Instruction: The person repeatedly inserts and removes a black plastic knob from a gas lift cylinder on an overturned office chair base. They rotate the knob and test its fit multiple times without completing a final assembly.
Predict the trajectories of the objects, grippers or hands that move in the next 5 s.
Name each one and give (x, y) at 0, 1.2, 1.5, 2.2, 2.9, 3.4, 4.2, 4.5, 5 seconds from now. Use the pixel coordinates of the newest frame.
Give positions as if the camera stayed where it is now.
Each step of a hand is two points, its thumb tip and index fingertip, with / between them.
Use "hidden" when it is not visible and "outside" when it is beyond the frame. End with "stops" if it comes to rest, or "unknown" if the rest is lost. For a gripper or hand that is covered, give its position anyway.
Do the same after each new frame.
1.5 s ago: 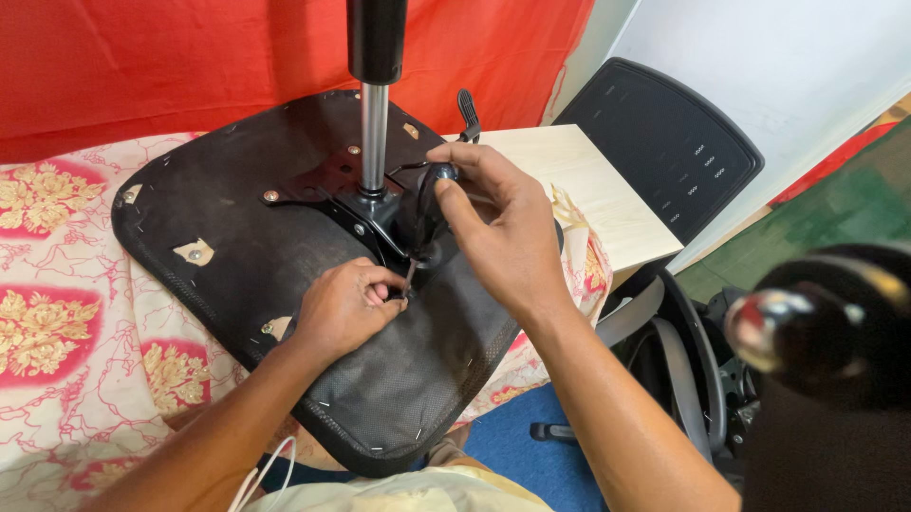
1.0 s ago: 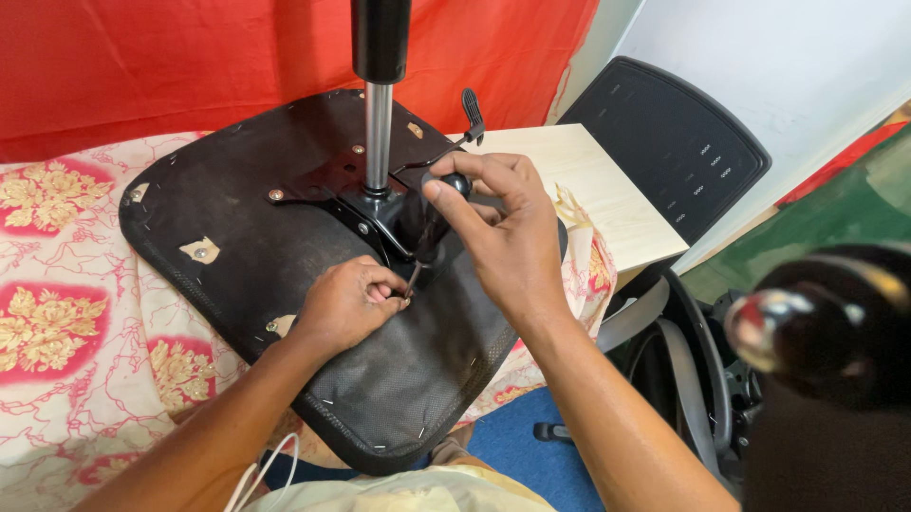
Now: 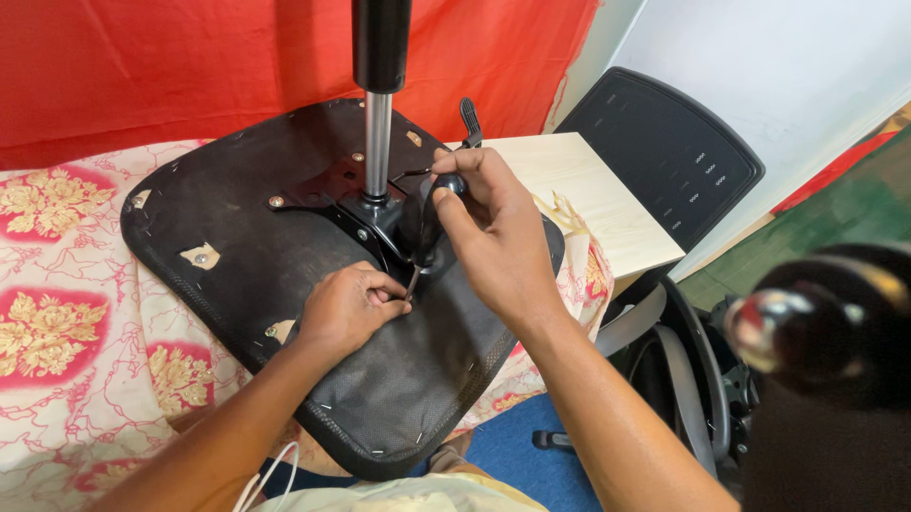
black-handled screwdriver: (433, 216) (430, 221) (435, 228) (426, 215) (427, 222) (390, 216) (396, 205) (404, 216) (419, 221)
left hand: (407, 310)/(405, 296) (427, 260)/(439, 220) (439, 264)/(424, 242) (430, 247)/(435, 227) (427, 252)/(440, 219) (413, 248)/(419, 216) (412, 250)/(405, 225) (416, 261)/(401, 239) (433, 258)/(424, 222)
right hand: (439, 194)/(438, 173) (431, 198)/(427, 170) (430, 198)/(432, 176) (428, 193)/(420, 168) (419, 191)/(425, 170) (390, 193)/(381, 171) (387, 193)/(376, 151) (387, 200)/(381, 172) (423, 206)/(402, 170)

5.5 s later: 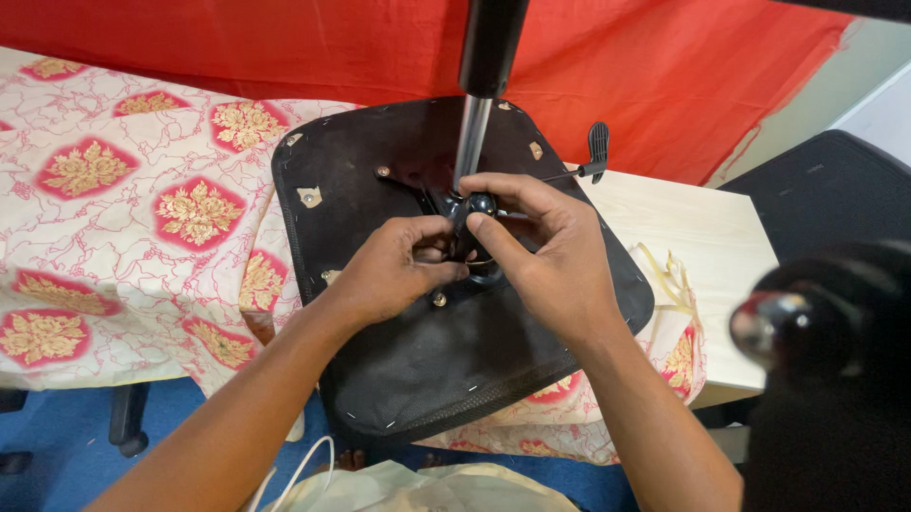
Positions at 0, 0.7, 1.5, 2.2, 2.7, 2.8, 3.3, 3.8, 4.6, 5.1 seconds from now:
black-handled screwdriver: (465, 233) (457, 239) (437, 239) (417, 231) (441, 230) (448, 232) (432, 233) (435, 227) (444, 230) (436, 233)
left hand: (462, 276)/(474, 252) (448, 274)/(467, 265) (445, 274)/(451, 254) (434, 267)/(443, 243) (433, 268)/(451, 242) (437, 269)/(453, 247) (441, 273)/(441, 260) (442, 270)/(440, 248) (437, 268)/(451, 247) (442, 274)/(438, 251)
right hand: (473, 223)/(463, 186) (457, 232)/(456, 193) (422, 223)/(430, 187) (395, 215)/(402, 173) (432, 216)/(446, 174) (439, 215)/(450, 184) (417, 218)/(422, 189) (419, 213)/(427, 182) (445, 213)/(454, 177) (415, 222)/(424, 190)

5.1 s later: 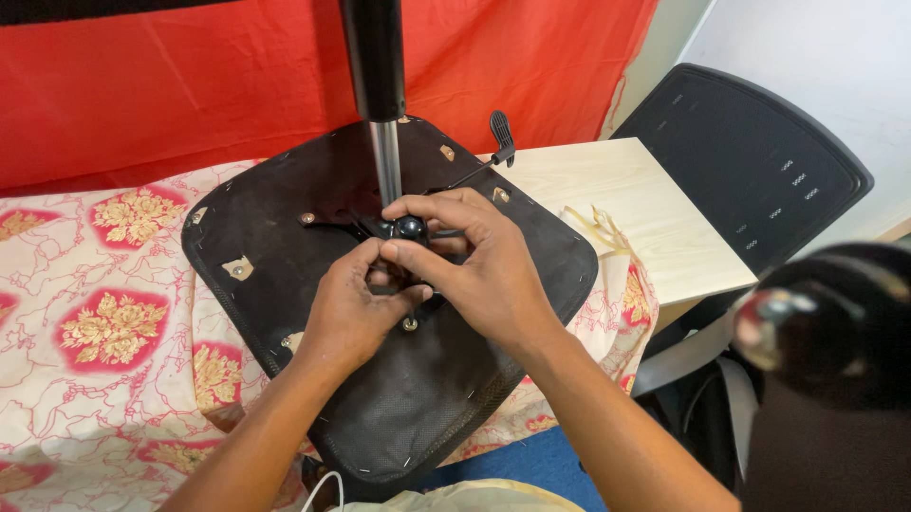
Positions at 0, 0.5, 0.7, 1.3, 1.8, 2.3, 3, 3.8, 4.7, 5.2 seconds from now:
left hand: (424, 290)/(412, 270) (422, 288)/(429, 258) (421, 285)/(422, 263) (418, 286)/(428, 259) (423, 283)/(425, 265) (421, 287)/(421, 267) (416, 284)/(424, 259) (419, 276)/(419, 232) (421, 275)/(406, 228) (415, 277)/(399, 225)
right hand: (395, 249)/(392, 216) (408, 240)/(404, 197) (405, 243)/(404, 207) (417, 233)/(406, 205) (408, 230)/(405, 202) (392, 250)/(398, 220) (417, 233)/(408, 197) (406, 228)/(406, 176) (391, 236)/(386, 205) (392, 240)/(391, 205)

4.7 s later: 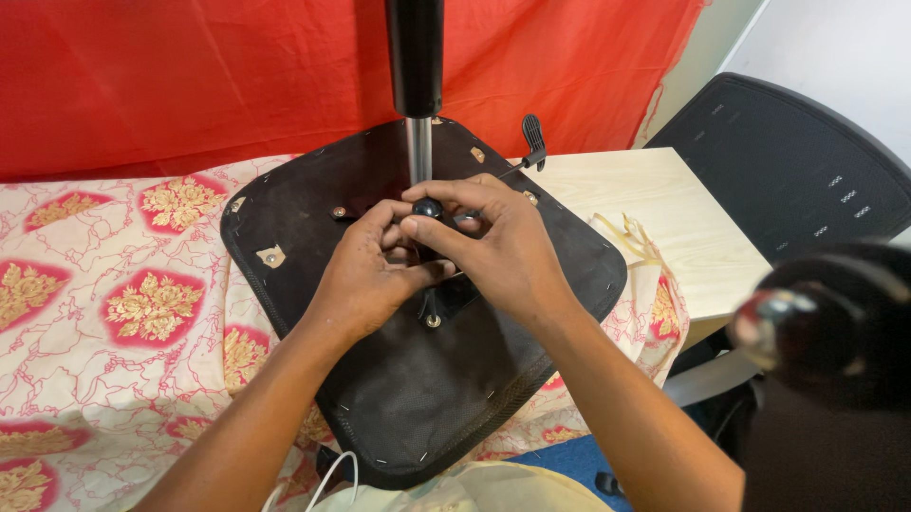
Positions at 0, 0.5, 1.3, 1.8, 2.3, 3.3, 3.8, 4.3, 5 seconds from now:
left hand: (447, 267)/(434, 221) (440, 268)/(428, 217) (424, 221)/(440, 198) (428, 231)/(438, 200) (426, 228)/(430, 207) (428, 221)/(425, 204) (431, 222)/(434, 204) (440, 230)/(446, 211) (436, 236)/(449, 193)
right hand: (420, 226)/(417, 195) (420, 230)/(421, 197) (422, 249)/(440, 192) (419, 262)/(434, 224) (411, 272)/(415, 234) (409, 258)/(427, 223) (411, 259)/(418, 222) (421, 264)/(421, 229) (420, 251)/(432, 212)

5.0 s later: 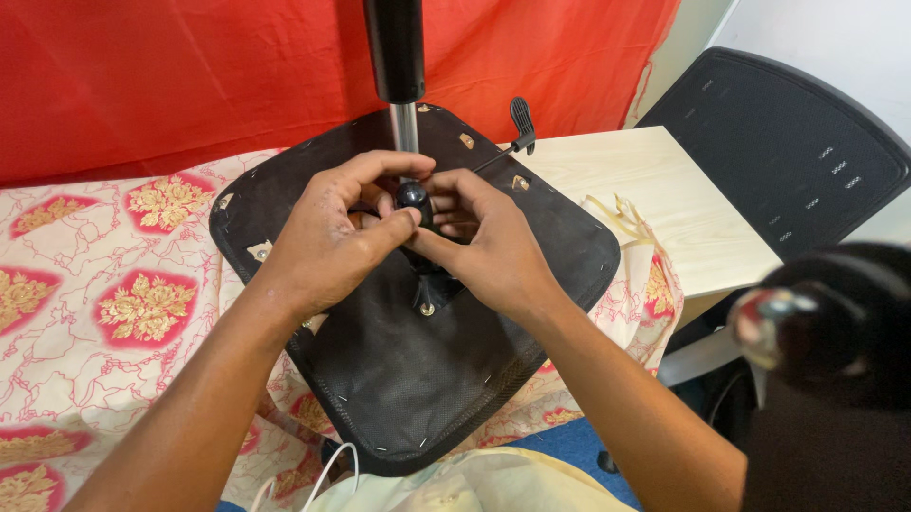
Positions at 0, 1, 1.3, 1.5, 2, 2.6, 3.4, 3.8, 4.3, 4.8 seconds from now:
black-handled screwdriver: (417, 222) (409, 236) (418, 241) (414, 232) (418, 231) (430, 228) (433, 225) (430, 225) (413, 226) (431, 221)
left hand: (418, 220)/(430, 175) (424, 220)/(437, 182) (440, 230)/(430, 209) (400, 204)/(403, 185) (428, 312)/(426, 297) (430, 310)/(411, 304) (426, 309)/(414, 300) (428, 308)/(414, 301) (428, 310)/(417, 294) (424, 306)/(429, 295)
right hand: (404, 237)/(415, 196) (409, 247)/(422, 202) (409, 260)/(411, 224) (413, 251)/(414, 203) (408, 238)/(415, 203) (409, 226)/(410, 183) (414, 215)/(415, 189) (409, 215)/(404, 184) (412, 214)/(404, 181) (427, 201)/(430, 170)

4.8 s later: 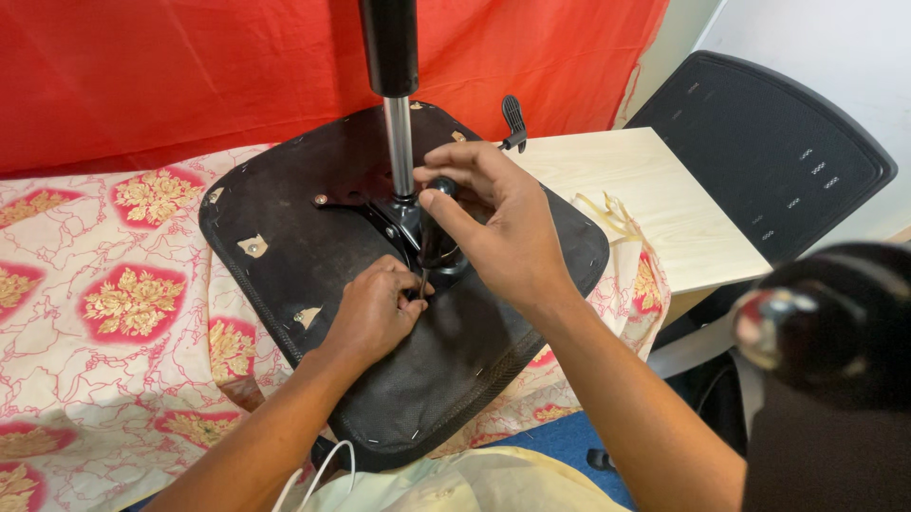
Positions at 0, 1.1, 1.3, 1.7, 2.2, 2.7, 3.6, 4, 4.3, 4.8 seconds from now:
black-handled screwdriver: (434, 220) (428, 219) (422, 224) (424, 226) (421, 228) (423, 224) (413, 227) (419, 229) (418, 222) (423, 213)
left hand: (422, 306)/(428, 294) (424, 277)/(432, 256) (421, 271)/(422, 251) (430, 264)/(424, 245) (424, 263)/(418, 241) (426, 257)/(417, 236) (439, 258)/(430, 224) (433, 256)/(435, 230) (424, 254)/(420, 222) (429, 246)/(429, 213)
right hand: (430, 201)/(433, 171) (436, 197)/(421, 174) (410, 209)/(410, 174) (408, 212)/(403, 177) (406, 217)/(409, 183) (410, 209)/(408, 175) (406, 217)/(400, 177) (425, 212)/(412, 190) (419, 208)/(422, 178) (429, 196)/(426, 157)

